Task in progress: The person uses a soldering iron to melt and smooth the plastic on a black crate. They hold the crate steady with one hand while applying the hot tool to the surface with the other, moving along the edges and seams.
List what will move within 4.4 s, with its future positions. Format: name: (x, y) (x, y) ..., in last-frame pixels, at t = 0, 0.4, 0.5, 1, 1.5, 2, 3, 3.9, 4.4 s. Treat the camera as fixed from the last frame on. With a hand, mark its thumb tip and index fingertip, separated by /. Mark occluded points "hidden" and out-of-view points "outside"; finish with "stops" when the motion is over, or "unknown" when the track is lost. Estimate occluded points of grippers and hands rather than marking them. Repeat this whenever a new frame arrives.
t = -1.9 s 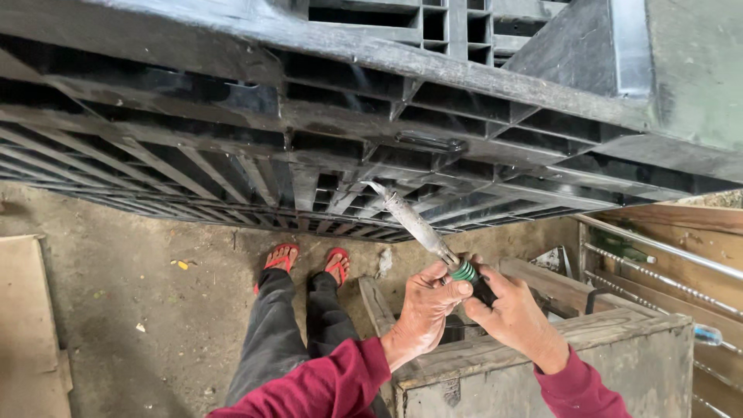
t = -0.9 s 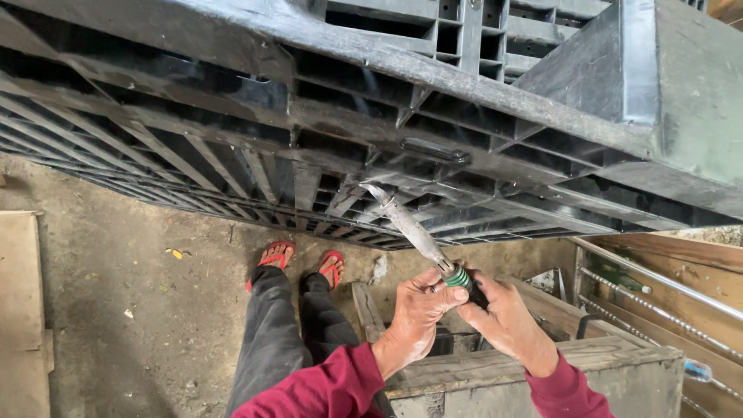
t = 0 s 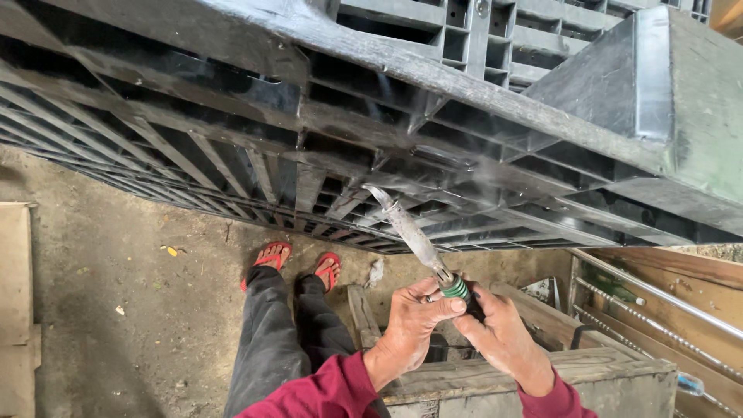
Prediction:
left hand: (461, 304)/(462, 281) (450, 303)/(452, 279) (448, 303)/(450, 279) (442, 301)/(446, 277) (461, 310)/(463, 280) (457, 305)/(462, 278) (440, 305)/(443, 278) (444, 306)/(450, 279) (455, 302)/(458, 276)
right hand: (459, 317)/(455, 297) (449, 314)/(447, 296) (448, 314)/(445, 295) (444, 315)/(441, 291) (458, 320)/(457, 286) (457, 317)/(458, 286) (441, 316)/(438, 287) (443, 314)/(444, 284) (455, 312)/(453, 290)

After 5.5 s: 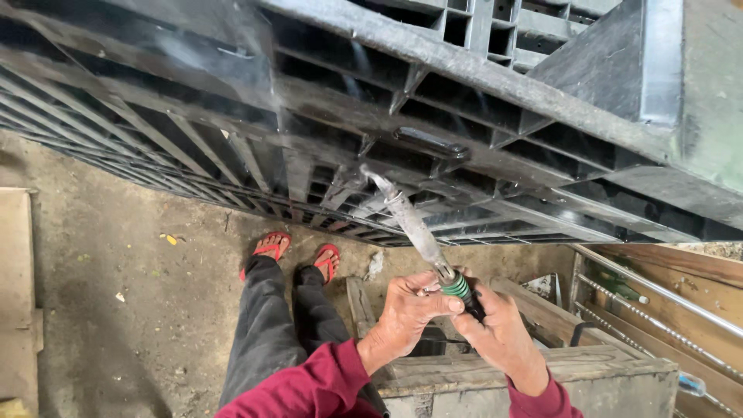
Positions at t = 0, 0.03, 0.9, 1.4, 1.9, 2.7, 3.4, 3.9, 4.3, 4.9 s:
left hand: (456, 307)/(459, 280) (455, 306)/(459, 279) (437, 295)/(440, 271) (442, 298)/(447, 275) (447, 301)/(452, 277) (439, 298)/(443, 273) (445, 301)/(447, 278) (439, 296)/(443, 271) (449, 302)/(453, 275) (433, 299)/(434, 281)
right hand: (457, 313)/(453, 286) (456, 313)/(452, 286) (437, 305)/(435, 283) (443, 307)/(443, 278) (446, 310)/(447, 281) (439, 306)/(437, 280) (444, 310)/(438, 289) (438, 305)/(437, 281) (447, 308)/(444, 286) (428, 309)/(428, 304)

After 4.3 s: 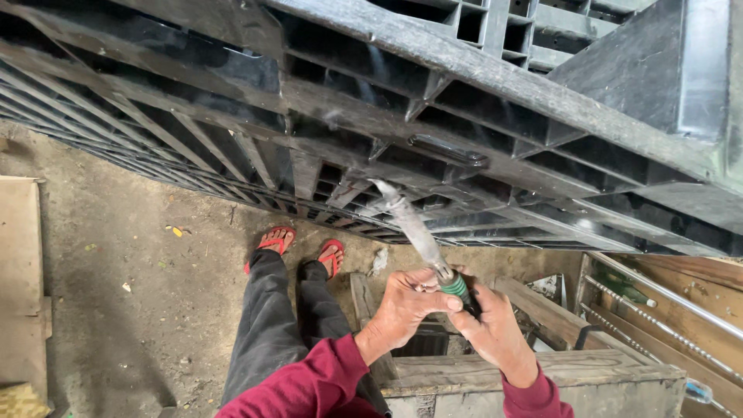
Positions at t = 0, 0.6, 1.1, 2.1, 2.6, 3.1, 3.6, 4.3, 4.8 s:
left hand: (456, 304)/(460, 276) (440, 301)/(441, 282) (423, 333)/(418, 309) (370, 185)/(368, 142) (377, 170)/(385, 140) (376, 164)/(391, 138) (369, 171)/(396, 145) (312, 194)/(346, 189) (261, 241)/(258, 242)
right hand: (453, 309)/(452, 287) (434, 310)/(435, 305) (409, 351)/(408, 332) (449, 320)/(420, 303) (458, 299)/(439, 315) (457, 293)/(435, 302) (440, 307)/(413, 303) (296, 307)/(300, 282) (228, 289)/(268, 274)

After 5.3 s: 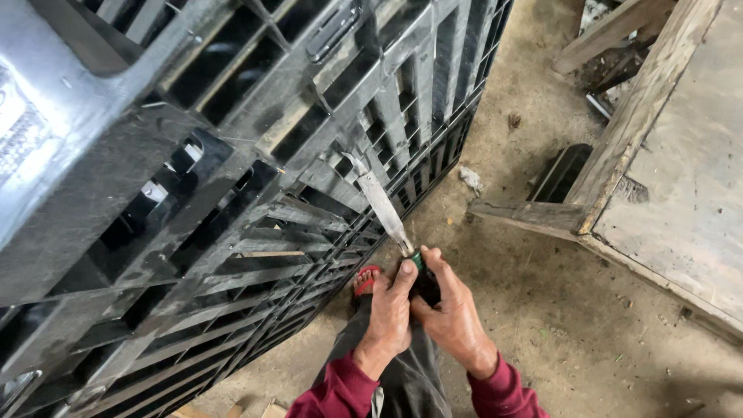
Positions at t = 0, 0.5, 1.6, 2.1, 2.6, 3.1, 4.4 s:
left hand: (410, 262)/(427, 252) (413, 262)/(431, 253) (421, 248)/(437, 241) (445, 229)/(457, 230) (429, 242)/(441, 232) (405, 259)/(422, 251) (402, 263)/(421, 253)
right hand: (412, 295)/(424, 249) (419, 294)/(430, 248) (425, 280)/(434, 236) (457, 263)/(459, 212) (435, 273)/(443, 228) (412, 290)/(423, 247) (411, 295)/(423, 251)

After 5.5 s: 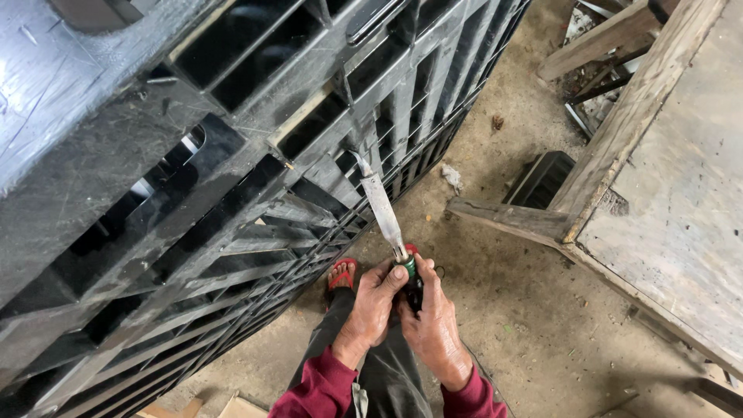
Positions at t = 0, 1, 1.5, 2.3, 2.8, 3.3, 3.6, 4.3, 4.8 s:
left hand: (402, 267)/(419, 257) (415, 265)/(435, 255) (450, 277)/(456, 264) (381, 267)/(400, 261) (382, 265)/(400, 258) (385, 261)/(403, 253) (385, 264)/(402, 258) (392, 264)/(409, 253) (372, 282)/(372, 268)
right hand: (406, 298)/(422, 255) (416, 291)/(434, 250) (451, 303)/(462, 258) (376, 298)/(399, 258) (378, 296)/(397, 256) (384, 293)/(399, 252) (382, 293)/(399, 252) (390, 292)/(402, 252) (374, 296)/(367, 271)

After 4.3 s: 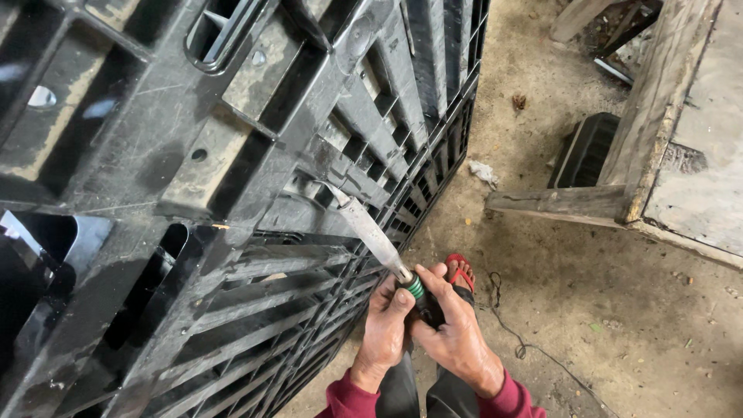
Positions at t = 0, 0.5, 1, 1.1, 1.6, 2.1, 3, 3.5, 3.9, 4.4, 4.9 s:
left hand: (405, 291)/(429, 270) (389, 315)/(389, 295) (375, 306)/(387, 284) (375, 306)/(387, 283) (373, 301)/(378, 281) (377, 287)/(384, 266) (375, 268)/(385, 249) (379, 282)/(385, 260) (396, 276)/(406, 261) (429, 259)/(428, 246) (470, 244)/(454, 233)
right hand: (418, 319)/(422, 269) (397, 330)/(387, 298) (388, 317)/(376, 285) (388, 316)/(374, 287) (384, 311)/(370, 283) (386, 299)/(374, 265) (386, 286)/(380, 253) (397, 296)/(383, 261) (409, 295)/(393, 264) (444, 277)/(415, 260) (478, 246)/(441, 253)

